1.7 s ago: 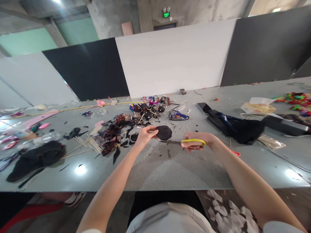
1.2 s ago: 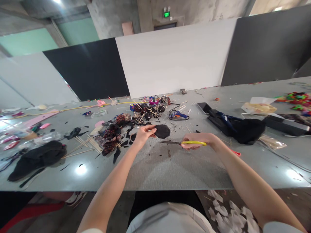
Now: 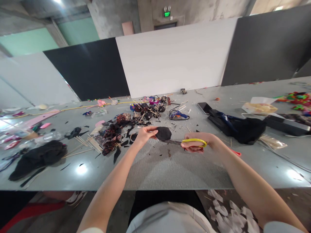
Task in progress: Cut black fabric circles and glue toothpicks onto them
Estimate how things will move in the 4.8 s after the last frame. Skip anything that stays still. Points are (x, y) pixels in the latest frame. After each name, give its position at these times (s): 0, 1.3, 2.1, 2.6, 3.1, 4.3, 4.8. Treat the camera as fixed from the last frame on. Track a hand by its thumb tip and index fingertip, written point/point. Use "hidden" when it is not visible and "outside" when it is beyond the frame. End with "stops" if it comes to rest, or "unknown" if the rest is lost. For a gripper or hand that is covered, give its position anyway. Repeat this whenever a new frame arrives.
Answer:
black fabric circle: (163, 133) (155, 122) (156, 122) (156, 122) (156, 122) (158, 123) (161, 130)
yellow and red handled scissors: (185, 143) (170, 134) (171, 135) (171, 135) (172, 132) (189, 133) (186, 141)
left hand: (159, 132)/(159, 128) (152, 125)/(148, 118) (153, 125)/(150, 119) (152, 125)/(149, 119) (152, 125)/(149, 119) (153, 125)/(152, 121) (156, 129)/(156, 125)
right hand: (181, 147)/(193, 152) (165, 135)/(172, 139) (166, 134)/(174, 141) (167, 135)/(174, 142) (168, 132)/(175, 140) (187, 131)/(193, 145) (186, 130)/(192, 142)

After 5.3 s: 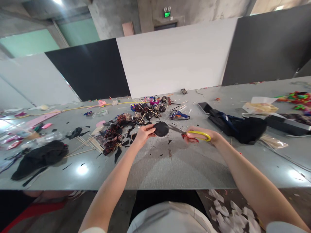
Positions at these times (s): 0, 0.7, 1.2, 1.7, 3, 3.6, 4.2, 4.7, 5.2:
black fabric circle: (161, 129) (165, 132) (165, 133) (165, 133) (165, 135) (166, 138) (166, 135) (165, 135) (167, 139)
yellow and red handled scissors: (188, 134) (177, 128) (177, 128) (177, 127) (176, 129) (173, 132) (175, 129) stops
thin white ring: (161, 131) hidden hidden hidden hidden (165, 140) hidden hidden hidden
left hand: (157, 129)/(157, 125) (161, 132)/(161, 127) (161, 133)/(161, 128) (160, 133)/(161, 128) (161, 136)/(162, 129) (161, 141)/(162, 132) (163, 136)/(161, 130) (162, 135)/(160, 129) (164, 138)/(163, 131)
right hand: (185, 133)/(189, 143) (171, 132)/(174, 132) (170, 133)/(177, 134) (171, 132)/(178, 133) (170, 134)/(177, 135) (170, 138)/(177, 141) (169, 134)/(173, 138) (170, 136)/(175, 138) (169, 134)/(171, 134)

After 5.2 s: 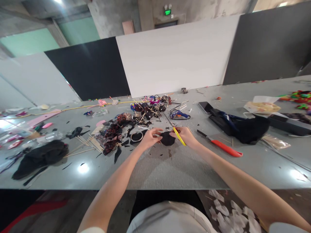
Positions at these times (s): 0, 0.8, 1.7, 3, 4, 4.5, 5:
black fabric circle: (167, 138) (167, 135) (166, 133) (165, 133) (165, 132) (164, 132) (169, 138)

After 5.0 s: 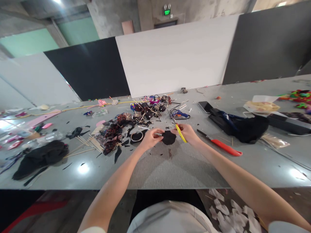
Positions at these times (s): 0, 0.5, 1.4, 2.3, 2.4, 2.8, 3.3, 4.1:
black fabric circle: (169, 138) (169, 140) (169, 140) (162, 126) (165, 129) (169, 133) stops
left hand: (164, 138)/(164, 133) (165, 140)/(166, 135) (165, 139)/(167, 136) (157, 128)/(155, 120) (160, 131)/(158, 123) (164, 134)/(163, 127) (163, 132)/(163, 131) (164, 134)/(163, 132)
right hand: (171, 131)/(175, 131) (170, 133)/(172, 133) (171, 132)/(173, 131) (175, 129)/(181, 129) (174, 127)/(179, 128) (172, 131)/(175, 127) stops

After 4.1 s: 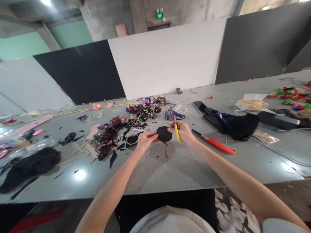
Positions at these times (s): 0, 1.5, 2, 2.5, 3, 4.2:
black fabric circle: (164, 134) (168, 143) (160, 143) stops
yellow and red handled scissors: (175, 126) (172, 130) (177, 129) (171, 131) stops
left hand: (159, 135)/(159, 134) (163, 142)/(163, 140) (156, 140)/(156, 138) stops
right hand: (167, 130)/(171, 127) (165, 133)/(170, 133) (171, 132)/(178, 133) (164, 136)/(169, 135) (164, 138)/(166, 136) (163, 137)/(169, 135)

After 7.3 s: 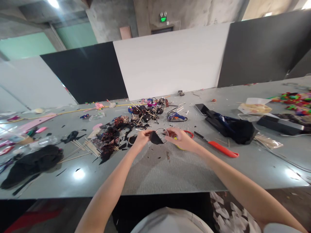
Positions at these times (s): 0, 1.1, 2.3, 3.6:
black fabric circle: (155, 138) (160, 136) hidden (165, 134)
thin white ring: (161, 135) (159, 137) (186, 119) (194, 125)
right hand: (166, 136)/(166, 136) (163, 144)/(158, 143) (184, 122)/(182, 121) (172, 132)/(168, 132)

